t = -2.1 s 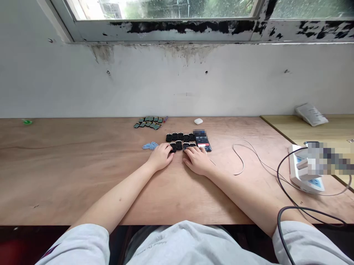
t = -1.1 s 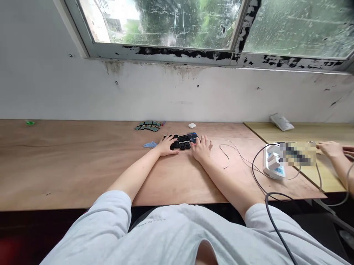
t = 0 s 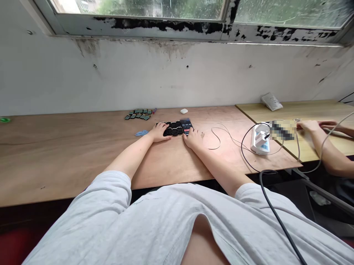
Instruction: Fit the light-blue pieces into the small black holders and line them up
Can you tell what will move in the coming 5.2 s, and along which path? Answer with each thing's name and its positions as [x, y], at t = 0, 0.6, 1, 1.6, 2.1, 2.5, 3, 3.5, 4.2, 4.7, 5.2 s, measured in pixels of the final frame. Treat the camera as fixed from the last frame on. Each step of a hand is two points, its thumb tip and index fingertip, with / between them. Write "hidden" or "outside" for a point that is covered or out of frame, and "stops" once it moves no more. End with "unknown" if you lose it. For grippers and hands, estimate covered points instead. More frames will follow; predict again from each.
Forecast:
left hand: [171, 138]/[170, 126] [171, 136]/[171, 126] [171, 135]/[171, 124] [141, 139]/[138, 143] [144, 143]/[139, 148] [143, 143]/[139, 147] [137, 137]/[136, 140] [135, 130]/[136, 134] unknown
right hand: [184, 133]/[190, 131] [184, 134]/[190, 130] [177, 135]/[179, 127] [178, 138]/[179, 142] [178, 139]/[180, 142] [180, 140]/[183, 142] [196, 123]/[195, 129] [197, 124]/[198, 127] [203, 120]/[203, 124] [206, 120]/[209, 122] [205, 121]/[209, 123]

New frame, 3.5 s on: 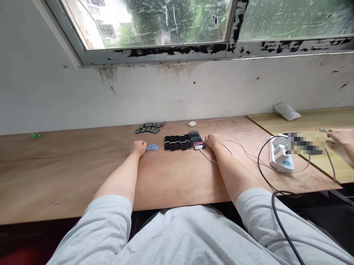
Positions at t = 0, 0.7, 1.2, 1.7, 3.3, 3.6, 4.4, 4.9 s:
right hand: [207, 137]/[208, 140] [213, 133]/[213, 137] [217, 132]/[220, 135] [215, 133]/[220, 135] unknown

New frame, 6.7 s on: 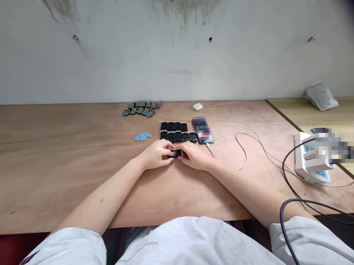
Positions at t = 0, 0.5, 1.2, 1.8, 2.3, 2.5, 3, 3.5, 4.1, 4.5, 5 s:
small black holder: [176, 154] [157, 126] [161, 126] [164, 127] stops
small black holder: [193, 137] [193, 137] [193, 137] [192, 138] [174, 158] [174, 159] [177, 156] [177, 156] [174, 150] [155, 136] [162, 137]
light-blue piece: [173, 153] hidden hidden [163, 128] stops
light-blue piece: hidden hidden hidden hidden hidden [149, 137] [171, 155] [173, 155] [172, 149] [153, 138] [161, 139]
left hand: [172, 158]/[175, 157] [156, 130]/[158, 128] [161, 130]/[162, 128] [146, 138]/[146, 133] [150, 136]/[151, 135] [153, 136]/[154, 137] [174, 157]/[176, 157] [172, 161]/[176, 157] [170, 155]/[172, 153] [155, 140]/[154, 139] [161, 144]/[162, 137]
right hand: [180, 157]/[176, 151] [183, 151]/[180, 145] [185, 148]/[184, 140] [185, 148]/[187, 145] [176, 168]/[171, 160] [179, 161]/[174, 158] [179, 160]/[175, 153] [180, 159]/[175, 153] [180, 157]/[175, 148] [183, 153]/[178, 148] [184, 145]/[185, 139]

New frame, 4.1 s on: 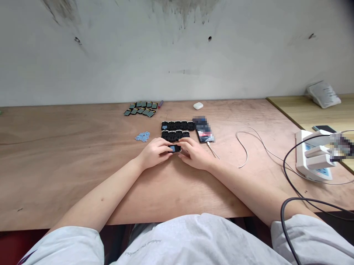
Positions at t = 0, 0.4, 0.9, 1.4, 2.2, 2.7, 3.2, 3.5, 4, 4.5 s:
small black holder: [175, 149] [156, 135] [163, 136] stops
small black holder: [191, 126] [191, 126] [191, 126] [191, 127] [190, 142] [174, 155] [174, 153] stops
small black holder: [186, 135] [186, 135] [190, 135] hidden hidden [194, 135] stops
light-blue piece: [173, 148] [154, 137] [162, 137] stops
light-blue piece: hidden hidden hidden hidden hidden [142, 134] [170, 147] [153, 136] [156, 139] [174, 151]
left hand: [171, 153]/[173, 151] [156, 139]/[155, 138] [162, 142]/[163, 136] [146, 134]/[144, 133] [147, 135]/[147, 134] [147, 132]/[147, 133] [169, 147]/[171, 146] [154, 136]/[153, 134] [155, 138]/[156, 137] [173, 153]/[175, 152]
right hand: [181, 155]/[176, 146] [183, 151]/[179, 146] [185, 144]/[186, 137] [182, 141]/[185, 130] [182, 150]/[186, 152] [180, 162]/[177, 159] [181, 158]/[177, 156] stops

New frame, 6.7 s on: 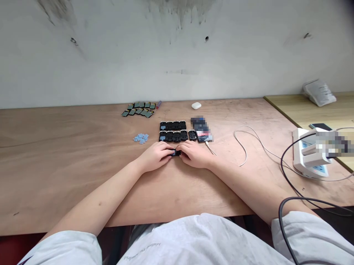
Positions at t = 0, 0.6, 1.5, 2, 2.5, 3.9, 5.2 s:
small black holder: [176, 153] [174, 152] [159, 125] [162, 126] stops
small black holder: [192, 135] [192, 135] [192, 135] [192, 135] [178, 154] stops
light-blue piece: [173, 153] [172, 152] [165, 135] [161, 127] stops
light-blue piece: hidden hidden hidden hidden [143, 138] [174, 155] [173, 152]
left hand: [170, 156]/[177, 154] [171, 157]/[175, 155] [158, 131]/[160, 127] [147, 137]/[147, 131] [146, 138]/[147, 136] [171, 158]/[176, 156] [171, 156]/[177, 155]
right hand: [182, 155]/[176, 153] [182, 155]/[177, 152] [183, 152]/[178, 150] [187, 143]/[189, 139] [178, 161]/[176, 157] [179, 157]/[176, 155] [180, 157]/[175, 152]

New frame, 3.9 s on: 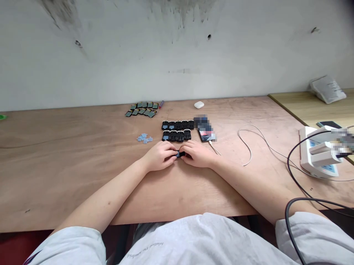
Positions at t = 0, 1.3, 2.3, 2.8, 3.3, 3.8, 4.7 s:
small black holder: [180, 155] [179, 152] [158, 134] [160, 135] stops
light-blue piece: [178, 155] [177, 152] [156, 137] [159, 138] [162, 138] stops
left hand: [175, 157]/[180, 155] [174, 156]/[181, 155] [158, 138]/[158, 136] [160, 141]/[162, 137] [160, 142]/[163, 139] [161, 142]/[164, 139] [158, 140]/[160, 137]

